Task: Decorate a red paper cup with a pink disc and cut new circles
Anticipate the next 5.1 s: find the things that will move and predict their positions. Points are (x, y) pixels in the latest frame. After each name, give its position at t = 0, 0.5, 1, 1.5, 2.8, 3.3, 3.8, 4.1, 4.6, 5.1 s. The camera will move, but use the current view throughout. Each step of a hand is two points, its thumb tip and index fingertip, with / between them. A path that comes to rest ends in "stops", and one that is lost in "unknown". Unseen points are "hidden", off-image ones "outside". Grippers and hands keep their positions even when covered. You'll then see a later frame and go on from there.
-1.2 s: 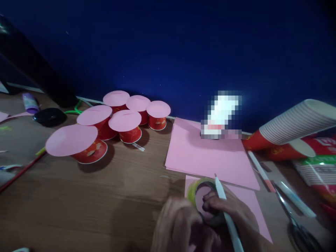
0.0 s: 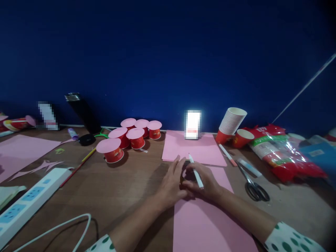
white marker pen: (196, 171) (196, 171) (206, 160) (202, 161) (202, 147) (172, 155) (171, 160) (170, 161) (171, 161) (174, 158)
left hand: (190, 192)/(185, 158) (186, 183)/(180, 155) (189, 186)/(181, 155) (188, 186)/(187, 160) (194, 187)/(196, 182) stops
right hand: (185, 182)/(187, 172) (184, 181)/(187, 173) (199, 159)/(198, 155) (195, 162)/(195, 159) (195, 148)/(192, 143) (168, 156)/(171, 159) (168, 162)/(173, 162) (167, 163)/(173, 163) (168, 164)/(173, 163) (169, 160)/(176, 160)

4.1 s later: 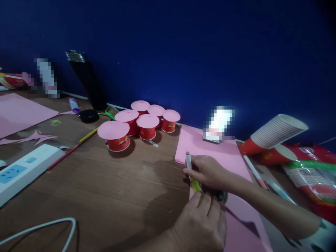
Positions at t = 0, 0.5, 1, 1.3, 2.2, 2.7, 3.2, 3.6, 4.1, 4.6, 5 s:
yellow-green tape roll: (209, 189) (209, 189) (210, 188) (211, 187) (215, 186) (216, 187) (220, 188) (222, 190) (224, 191) stops
white marker pen: (189, 167) (189, 167) (193, 164) (195, 161) (209, 158) (227, 164) (247, 188) (253, 201) (258, 221) (259, 231) (284, 241)
left hand: (224, 217)/(223, 204) (223, 217)/(223, 203) (221, 217)/(222, 205) (220, 215)/(223, 203) (221, 216)/(226, 205) (218, 213)/(225, 205) (223, 217)/(228, 206) (223, 217)/(228, 206) (224, 217)/(230, 207) (222, 217)/(230, 207) (220, 216)/(229, 207)
right hand: (185, 170)/(192, 171) (186, 170)/(191, 171) (187, 165)/(195, 167) (190, 162)/(195, 165) (203, 159)/(205, 162) (219, 165)/(220, 169) (234, 184)/(236, 186) (239, 196)/(243, 198) (247, 212)/(249, 217) (247, 223)/(249, 227) (269, 229)/(269, 235)

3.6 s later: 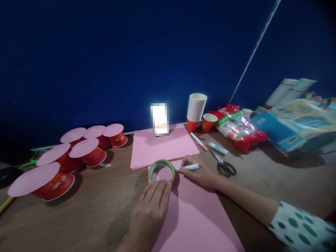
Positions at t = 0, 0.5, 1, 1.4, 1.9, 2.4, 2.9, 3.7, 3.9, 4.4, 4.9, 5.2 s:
yellow-green tape roll: (162, 174) (162, 174) (162, 175) (162, 176) (161, 180) (158, 181) (157, 180) (160, 179) (159, 179) (160, 176) stops
white marker pen: (189, 167) (191, 180) (191, 187) (201, 184) (208, 183) (195, 196) outside (152, 241) (147, 243) (142, 215) (144, 206) (145, 204)
left hand: (163, 195)/(170, 183) (164, 194)/(171, 183) (163, 195)/(171, 183) (162, 196)/(171, 184) (157, 190)/(163, 181) (147, 164)/(150, 155) (158, 178)/(163, 155) (161, 180)/(166, 159) (160, 170)/(164, 156) (162, 183)/(166, 166) (161, 182)/(166, 162) (162, 183)/(166, 163)
right hand: (179, 169)/(184, 170) (183, 179)/(187, 181) (183, 187)/(186, 189) (191, 183)/(195, 186) (197, 183)/(202, 186) (184, 199)/(185, 196) (160, 249)/outside outside/(143, 239) outside/(140, 236) (136, 229)/(139, 204) (142, 217)/(144, 202) (143, 214)/(143, 197)

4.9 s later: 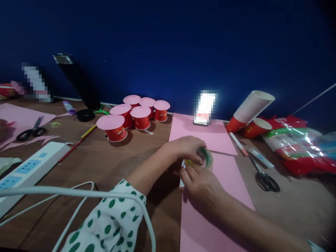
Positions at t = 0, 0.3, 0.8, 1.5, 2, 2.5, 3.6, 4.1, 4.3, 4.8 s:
white marker pen: (182, 175) (183, 174) (182, 173) (223, 161) (261, 164) (251, 186) (180, 172) (180, 169) stops
left hand: (200, 162)/(206, 149) (201, 164)/(207, 149) (201, 163)/(206, 150) (201, 143)/(199, 134) (204, 168)/(209, 144) (199, 167)/(210, 148) (199, 165)/(207, 150) (199, 165)/(204, 153) stops
right hand: (179, 181)/(182, 171) (180, 180)/(181, 167) (180, 175)/(180, 163) (220, 158)/(219, 159) (259, 162)/(252, 160) (253, 187)/(246, 182) (177, 176)/(178, 165) (177, 171)/(178, 165) (178, 170)/(177, 164) (180, 168)/(177, 166)

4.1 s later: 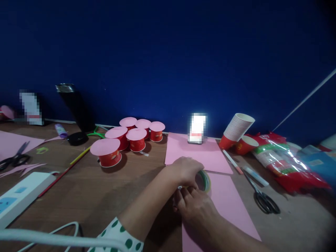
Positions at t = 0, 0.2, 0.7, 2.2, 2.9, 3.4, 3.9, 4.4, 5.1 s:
white marker pen: (177, 196) (177, 196) (176, 197) (186, 206) (208, 215) (225, 206) (228, 197) (244, 183) (234, 178)
left hand: (196, 189)/(201, 175) (196, 188)/(200, 175) (197, 190)/(201, 175) (198, 191)/(203, 174) (200, 191)/(207, 171) (199, 190)/(207, 169) (198, 190)/(207, 169) (199, 190)/(210, 171) (202, 193)/(209, 171)
right hand: (175, 198)/(175, 190) (176, 197)/(175, 190) (178, 194)/(175, 192) (183, 216)/(184, 206) (218, 220)/(203, 215) (227, 210)/(217, 206) (228, 198)/(222, 198) (243, 184)/(235, 178) (237, 184)/(232, 176)

